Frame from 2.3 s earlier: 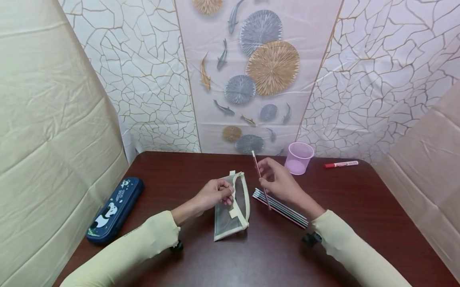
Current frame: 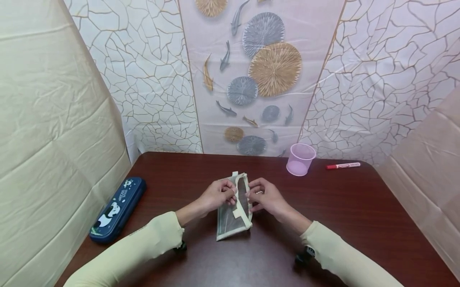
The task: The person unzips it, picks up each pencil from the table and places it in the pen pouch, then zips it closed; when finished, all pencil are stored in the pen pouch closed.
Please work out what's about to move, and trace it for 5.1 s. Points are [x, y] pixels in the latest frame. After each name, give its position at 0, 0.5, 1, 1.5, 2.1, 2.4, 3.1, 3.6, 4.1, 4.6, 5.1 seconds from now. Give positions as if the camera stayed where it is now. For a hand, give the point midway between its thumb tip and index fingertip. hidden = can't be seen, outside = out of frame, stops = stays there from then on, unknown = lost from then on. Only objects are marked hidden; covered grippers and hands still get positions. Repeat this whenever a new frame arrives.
teal striped pencil: [284, 206] [284, 206] [284, 206] [284, 206] [285, 203] [286, 202] [288, 201] [279, 191] [261, 186] [254, 192] [248, 202]
right hand: [253, 190] [274, 182] [281, 191] [280, 197] [280, 197] [281, 196] [282, 196] [275, 183] [264, 174] [260, 181] [253, 191]

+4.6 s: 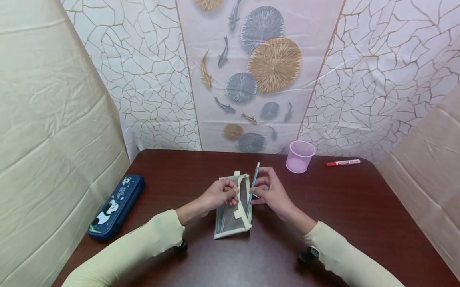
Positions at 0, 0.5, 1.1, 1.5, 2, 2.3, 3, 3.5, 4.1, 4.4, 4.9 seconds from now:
teal striped pencil: [252, 190] [247, 200] [241, 203] [237, 200] [239, 197] hidden hidden hidden hidden hidden hidden
red striped pencil: [282, 205] [282, 205] [282, 205] [282, 205] [282, 205] [282, 205] [283, 204] [284, 203] [268, 180] [256, 174] [248, 187]
right hand: [259, 179] [252, 188] [257, 182] [271, 176] [277, 191] [277, 197] [278, 196] [278, 195] [268, 170] [260, 164] [253, 179]

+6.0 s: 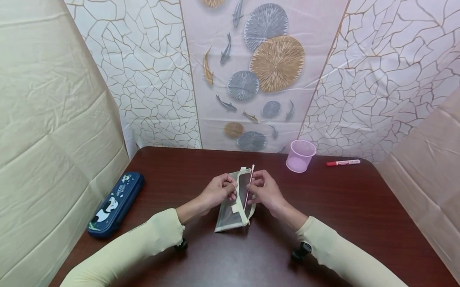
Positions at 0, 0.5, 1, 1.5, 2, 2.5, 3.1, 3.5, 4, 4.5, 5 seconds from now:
red striped pencil: [248, 190] [245, 192] [243, 193] [244, 192] [242, 191] stops
teal striped pencil: [282, 206] [282, 206] [282, 206] [282, 206] [282, 206] [282, 206] [282, 206] [282, 206] [285, 203] [286, 200] [286, 189]
left hand: [241, 185] [241, 184] [242, 184] [242, 184] [238, 182] [232, 181] stops
right hand: [254, 180] [251, 183] [250, 184] [250, 183] [259, 177] [279, 191] [280, 199] [279, 199] [281, 197] [281, 195] [282, 182]

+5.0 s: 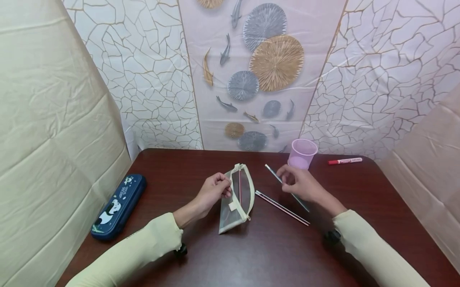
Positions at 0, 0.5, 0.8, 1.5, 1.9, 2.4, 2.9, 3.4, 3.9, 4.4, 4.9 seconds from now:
teal striped pencil: [287, 188] [272, 175] [262, 176] [252, 186] [250, 188] [250, 187] [249, 187] [245, 194] [244, 197] [248, 192] [246, 193]
left hand: [235, 182] [236, 183] [237, 183] [239, 184] [239, 183] [241, 184] [242, 184] stops
right hand: [283, 182] [274, 164] [269, 164] [257, 177] [256, 180] [256, 180] [254, 181] [253, 185] stops

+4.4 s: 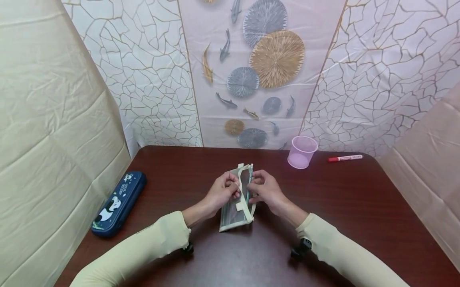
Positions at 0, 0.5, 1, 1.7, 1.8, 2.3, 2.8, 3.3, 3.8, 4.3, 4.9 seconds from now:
black striped pencil: [283, 205] [283, 205] [283, 205] [283, 205] [283, 205] [283, 205] [283, 205] [283, 205] [285, 203] [287, 202] [269, 172]
right hand: [253, 180] [251, 182] [251, 184] [250, 183] [250, 184] [261, 173] [280, 188] [280, 197] [281, 197] [282, 195] [272, 165]

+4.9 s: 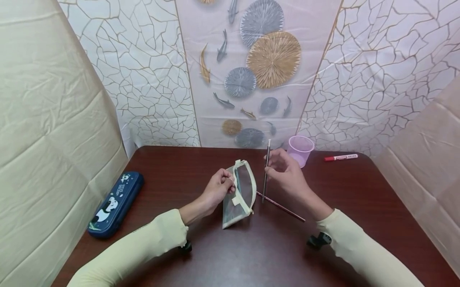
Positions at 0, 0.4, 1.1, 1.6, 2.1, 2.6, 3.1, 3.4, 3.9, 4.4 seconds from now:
black striped pencil: [266, 171] [255, 174] [246, 185] [243, 188] [242, 191] [237, 191] hidden hidden hidden hidden
right hand: [270, 164] [259, 169] [251, 181] [248, 182] [249, 184] [264, 174] [274, 192] [274, 198] [273, 197] [274, 192]

